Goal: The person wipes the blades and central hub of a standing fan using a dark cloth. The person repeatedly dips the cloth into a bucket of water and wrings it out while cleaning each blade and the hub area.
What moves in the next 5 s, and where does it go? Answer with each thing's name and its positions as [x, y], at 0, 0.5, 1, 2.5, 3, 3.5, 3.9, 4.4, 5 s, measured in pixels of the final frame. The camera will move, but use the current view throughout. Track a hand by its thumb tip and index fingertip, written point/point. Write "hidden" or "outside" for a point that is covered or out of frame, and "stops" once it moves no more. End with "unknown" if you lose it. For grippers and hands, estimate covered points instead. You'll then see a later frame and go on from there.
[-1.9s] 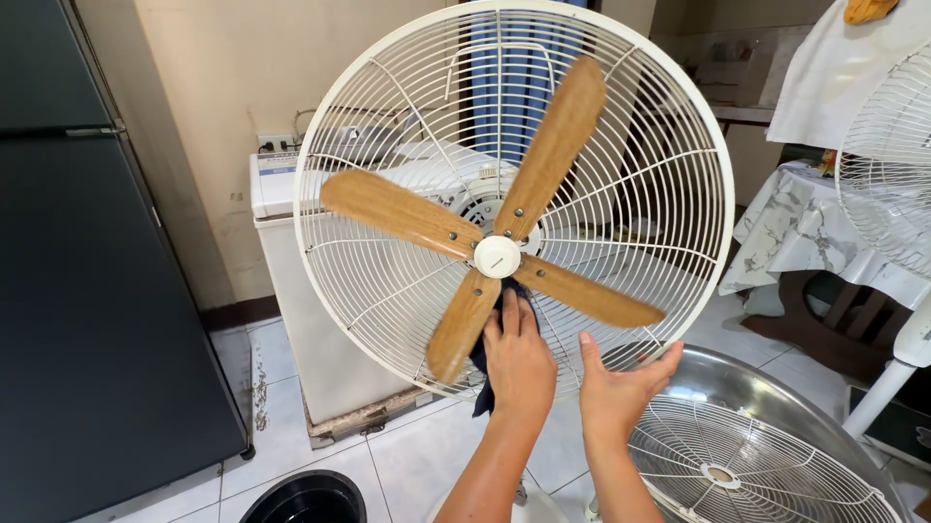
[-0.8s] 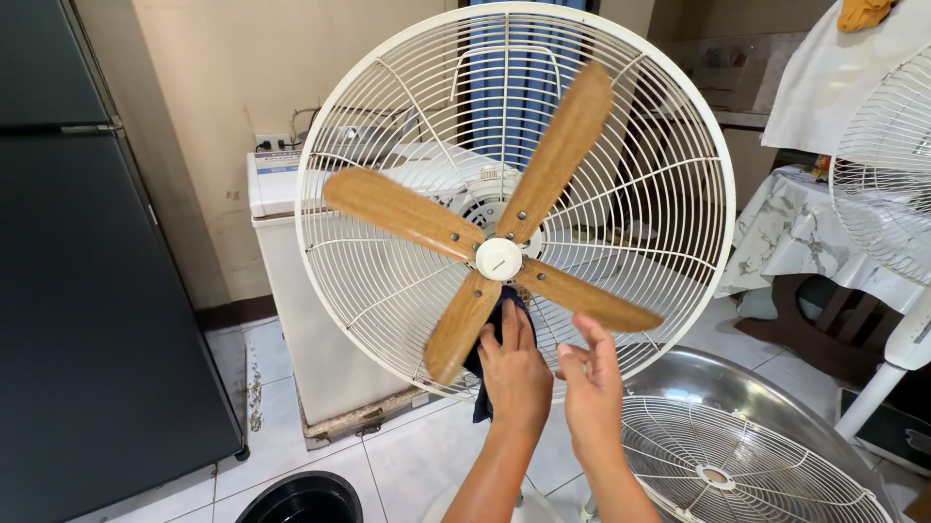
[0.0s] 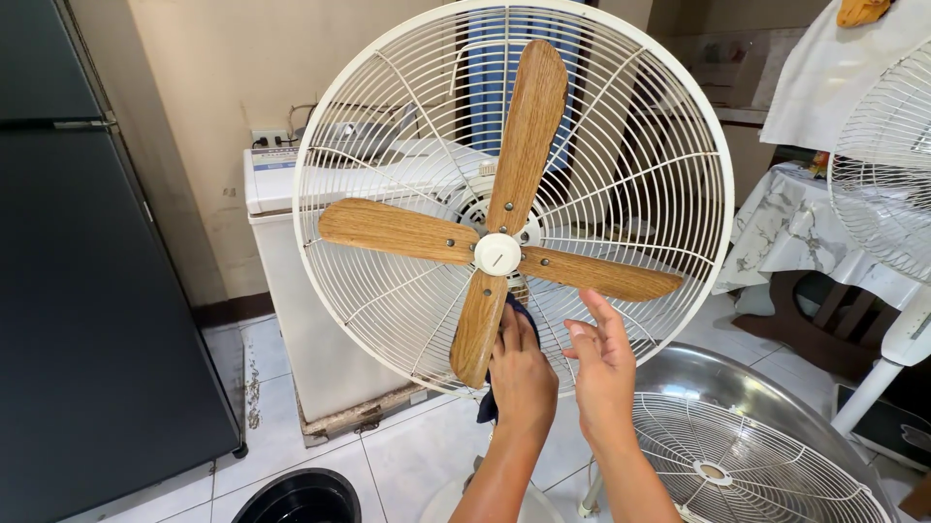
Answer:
dark navy cloth: [506, 346] [508, 352] [507, 355] [509, 370] [508, 371] [510, 369] [512, 367] [515, 365] [523, 366]
left hand: [534, 346]/[517, 310] [551, 346]/[537, 315] [548, 350]/[541, 319] [548, 370]/[537, 331] [548, 366]/[536, 330] [562, 369]/[547, 333] [559, 366]/[549, 332] [567, 363]/[551, 328] [523, 375]/[516, 336]
right hand: [573, 330]/[587, 293] [569, 329]/[578, 289] [570, 337]/[575, 301] [577, 360]/[589, 337] [574, 359]/[585, 337] [598, 371]/[604, 354] [591, 366]/[598, 349] [579, 367]/[582, 348] [577, 369]/[575, 350]

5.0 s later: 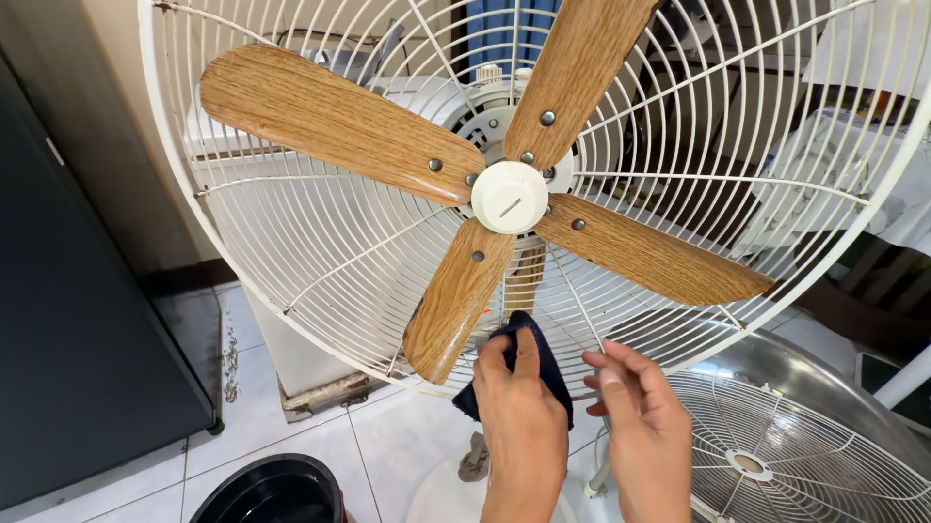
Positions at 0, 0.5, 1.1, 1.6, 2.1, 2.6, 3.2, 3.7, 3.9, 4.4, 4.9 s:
dark navy cloth: [531, 370] [589, 398] [588, 426] [501, 381] [520, 380] [514, 407] [522, 403] [489, 392] [527, 383] [497, 379] [476, 411]
left hand: [530, 382]/[521, 329] [556, 379]/[542, 352] [596, 402]/[583, 412] [543, 361]/[533, 323] [572, 359]/[566, 308] [588, 384]/[572, 324] [581, 393]/[578, 329] [522, 371]/[519, 327] [561, 368]/[568, 319] [533, 370]/[536, 317] [519, 393]/[525, 333]
right hand: [605, 376]/[603, 348] [631, 370]/[621, 364] [649, 363]/[638, 354] [611, 367]/[615, 340] [616, 367]/[616, 339] [616, 375]/[621, 343] [626, 369]/[623, 341] [633, 366]/[626, 342] [631, 367]/[626, 340] [634, 362]/[629, 342] [638, 357]/[630, 344]

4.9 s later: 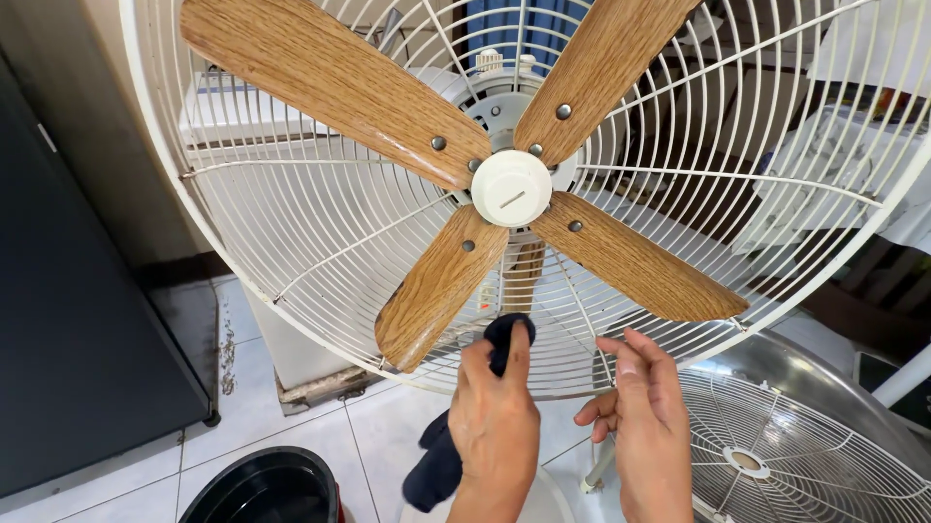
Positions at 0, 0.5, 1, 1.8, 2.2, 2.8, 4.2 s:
dark navy cloth: [465, 404] [468, 404] [477, 413] [535, 363] [456, 413] [505, 346] [488, 359]
left hand: [510, 386]/[518, 325] [524, 384]/[529, 322] [532, 385]/[537, 327] [560, 374]/[567, 319] [492, 392]/[495, 337] [519, 383]/[525, 323] [498, 399]/[500, 342]

